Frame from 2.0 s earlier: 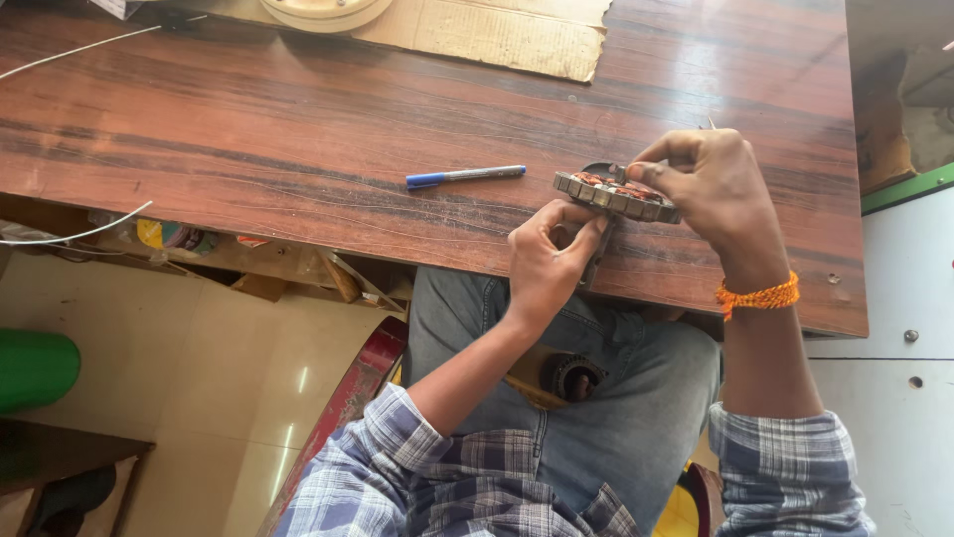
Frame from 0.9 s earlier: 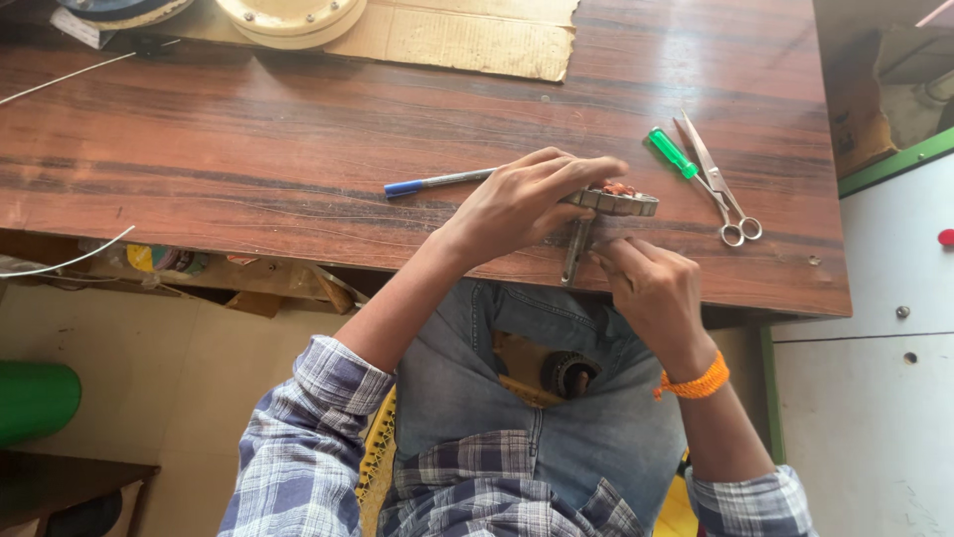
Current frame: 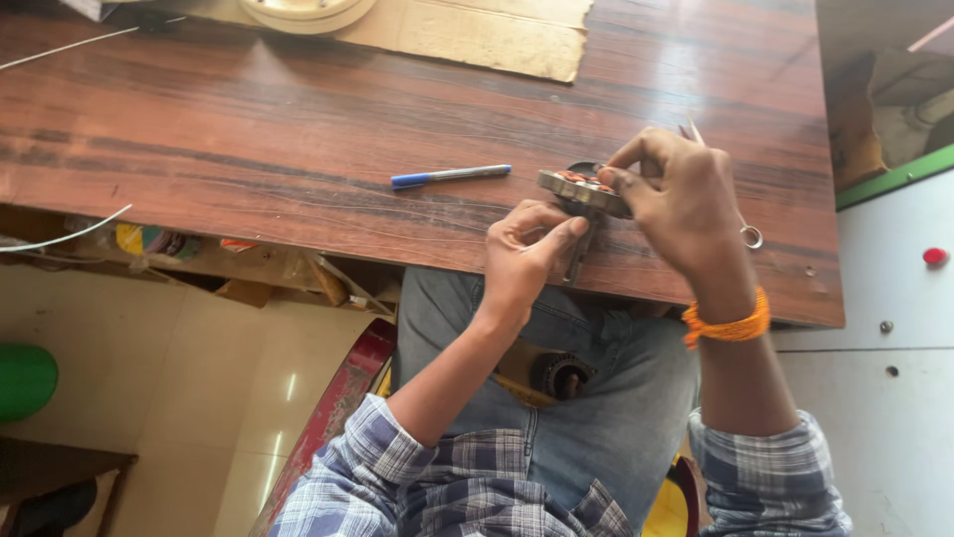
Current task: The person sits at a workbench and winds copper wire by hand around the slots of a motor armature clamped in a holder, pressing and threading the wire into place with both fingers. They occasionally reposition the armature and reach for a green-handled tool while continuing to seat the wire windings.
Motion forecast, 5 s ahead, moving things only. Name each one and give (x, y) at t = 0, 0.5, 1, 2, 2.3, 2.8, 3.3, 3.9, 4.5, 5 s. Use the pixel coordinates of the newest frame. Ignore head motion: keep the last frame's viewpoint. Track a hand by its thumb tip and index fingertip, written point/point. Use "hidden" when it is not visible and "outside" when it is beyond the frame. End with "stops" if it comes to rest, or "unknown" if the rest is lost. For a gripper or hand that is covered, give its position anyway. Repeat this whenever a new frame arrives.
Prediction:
copper-wound motor armature with shaft: (593, 194) (602, 196) (599, 194) (604, 206) (606, 204) (608, 209) (606, 215) (598, 200) (594, 193) (603, 196)
left hand: (582, 222)/(580, 227) (592, 219)/(591, 221) (593, 211)/(581, 217) (581, 217)/(611, 181) (593, 234)/(604, 192) (630, 172)/(591, 200) (632, 186)/(593, 195) (565, 255)/(592, 238) (584, 226)/(572, 236) (587, 214)/(581, 229)
right hand: (607, 165)/(611, 160) (610, 161)/(610, 159) (655, 190)/(656, 186) (650, 198)/(651, 195) (678, 199)/(679, 193) (614, 251)/(618, 242) (579, 267)/(580, 261) (594, 324)/(596, 314) (642, 189)/(645, 182) (613, 160)/(613, 157)

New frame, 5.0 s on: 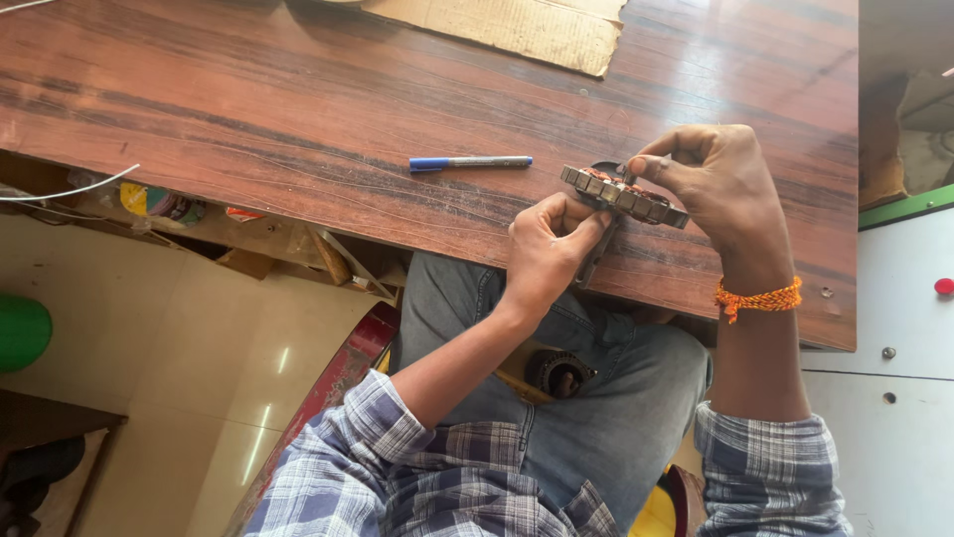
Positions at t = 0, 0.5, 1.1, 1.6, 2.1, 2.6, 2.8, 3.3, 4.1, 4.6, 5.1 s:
left hand: (605, 214)/(597, 228) (609, 215)/(599, 222) (613, 232)/(681, 124) (605, 233)/(662, 184) (604, 215)/(649, 182) (560, 198)/(563, 104) (538, 190)/(558, 143) (524, 184)/(561, 175) (530, 181)/(566, 165) (537, 186)/(573, 165) (538, 184)/(575, 168)
right hand: (637, 161)/(637, 158) (680, 153)/(685, 145) (703, 226)/(701, 220) (598, 279)/(604, 274) (597, 276)/(595, 269) (585, 281)/(585, 269) (576, 290)/(577, 281) (582, 293)/(580, 281) (577, 285)/(580, 277) (583, 286)/(586, 278) (582, 289)/(588, 280)

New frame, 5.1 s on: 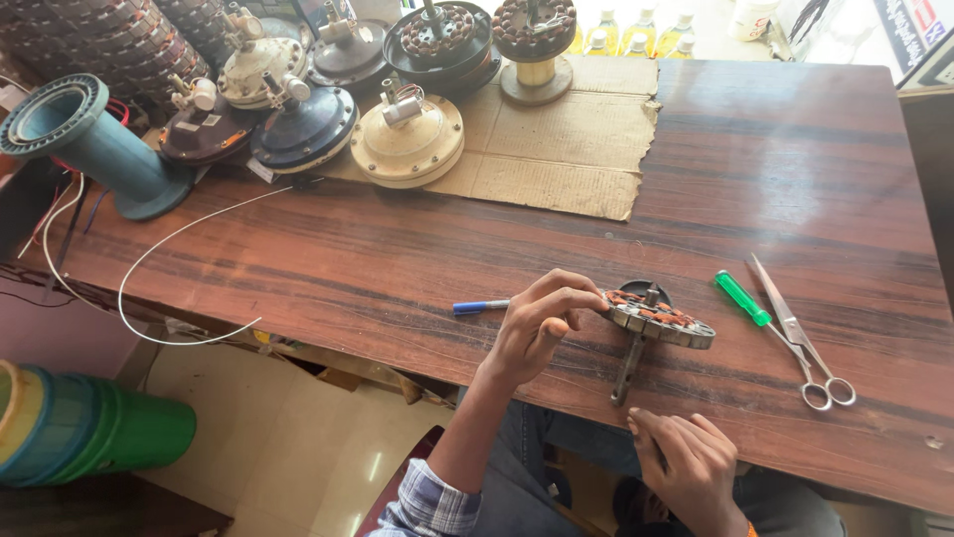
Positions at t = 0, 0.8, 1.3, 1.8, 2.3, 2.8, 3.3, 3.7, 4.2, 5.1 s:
left hand: (556, 328)/(604, 305) (560, 330)/(601, 305) (440, 280)/(528, 280) (423, 308)/(483, 328) (432, 326)/(478, 342) (513, 373)/(542, 378) (578, 367)/(584, 363) (576, 355)/(580, 362) (614, 386)/(604, 370) (626, 374)/(650, 342)

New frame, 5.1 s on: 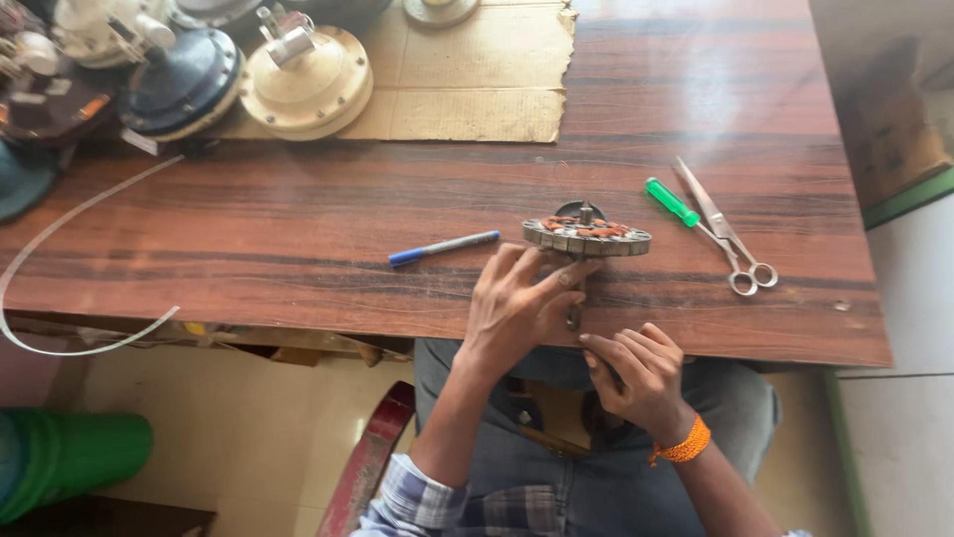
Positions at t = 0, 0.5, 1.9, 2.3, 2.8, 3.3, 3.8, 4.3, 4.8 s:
left hand: (573, 297)/(591, 261) (596, 297)/(604, 279) (599, 267)/(579, 238) (595, 258)/(610, 187) (597, 264)/(630, 239) (593, 284)/(581, 277) (589, 256)/(587, 262) (610, 262)/(623, 188) (600, 257)/(612, 217)
right hand: (588, 346)/(585, 335) (685, 338)/(681, 319) (681, 191)/(686, 190) (667, 250)/(663, 246) (613, 301)/(610, 294) (646, 274)/(653, 268) (619, 201)/(620, 192) (703, 205)/(701, 202) (613, 297)/(611, 287)

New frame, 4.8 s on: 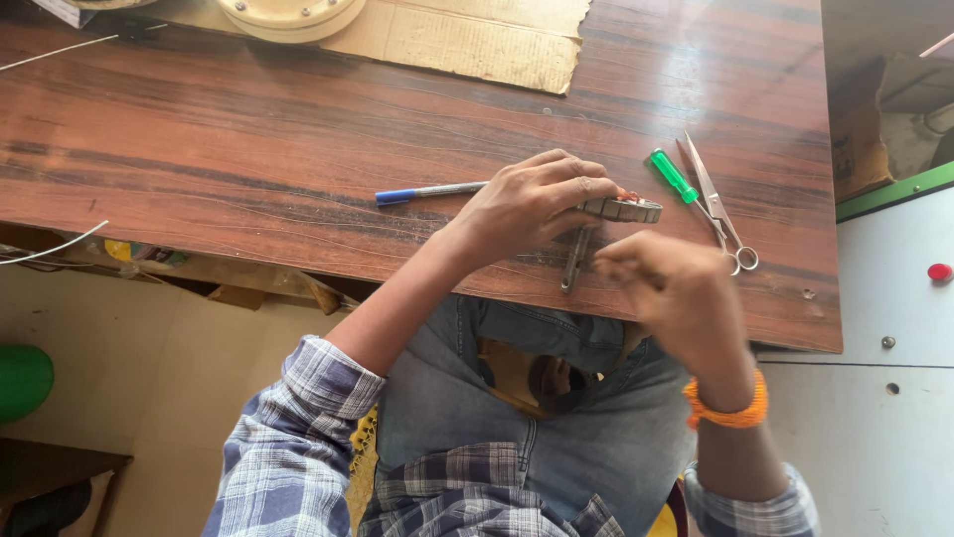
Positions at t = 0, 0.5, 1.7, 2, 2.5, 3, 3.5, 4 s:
left hand: (595, 223)/(617, 182) (580, 246)/(587, 239) (598, 225)/(640, 160) (588, 222)/(627, 173) (587, 221)/(624, 188) (586, 255)/(580, 244) (586, 228)/(580, 235) (586, 230)/(579, 236)
right hand: (606, 264)/(605, 254) (630, 286)/(631, 279) (671, 171)/(670, 168) (631, 228)/(634, 218) (600, 268)/(595, 257) (643, 259)/(651, 256) (613, 166)/(610, 163) (606, 172)/(607, 171)

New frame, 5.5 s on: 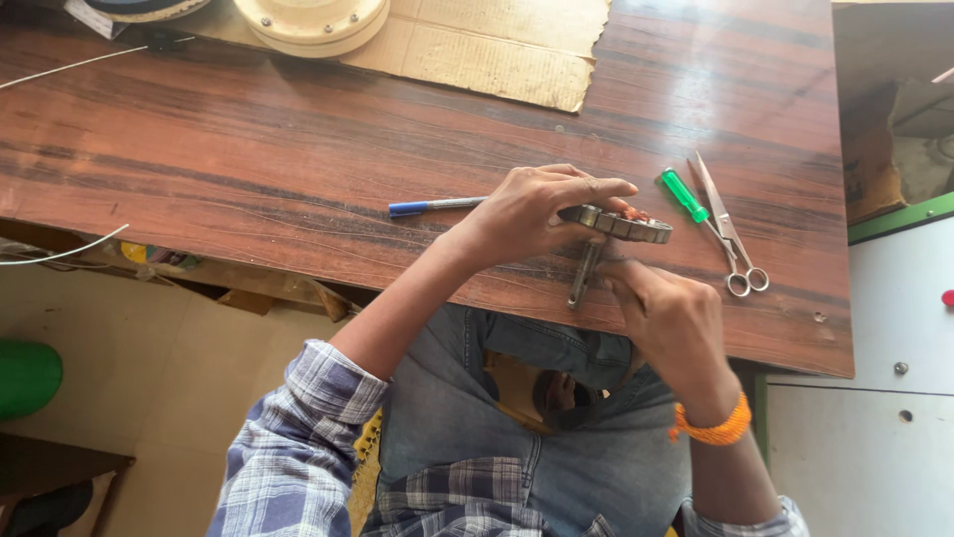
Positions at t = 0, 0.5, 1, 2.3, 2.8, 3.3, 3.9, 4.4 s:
left hand: (595, 237)/(635, 178) (576, 257)/(614, 250) (589, 265)/(587, 255) (585, 233)/(638, 202) (585, 238)/(645, 166) (587, 234)/(638, 197) (555, 277)/(566, 271) (580, 253)/(575, 262)
right hand: (614, 279)/(607, 266) (597, 285)/(589, 276) (638, 286)/(642, 282) (693, 210)/(691, 206) (627, 280)/(621, 270) (621, 283)/(604, 267) (633, 310)/(637, 296) (617, 186)/(618, 177)

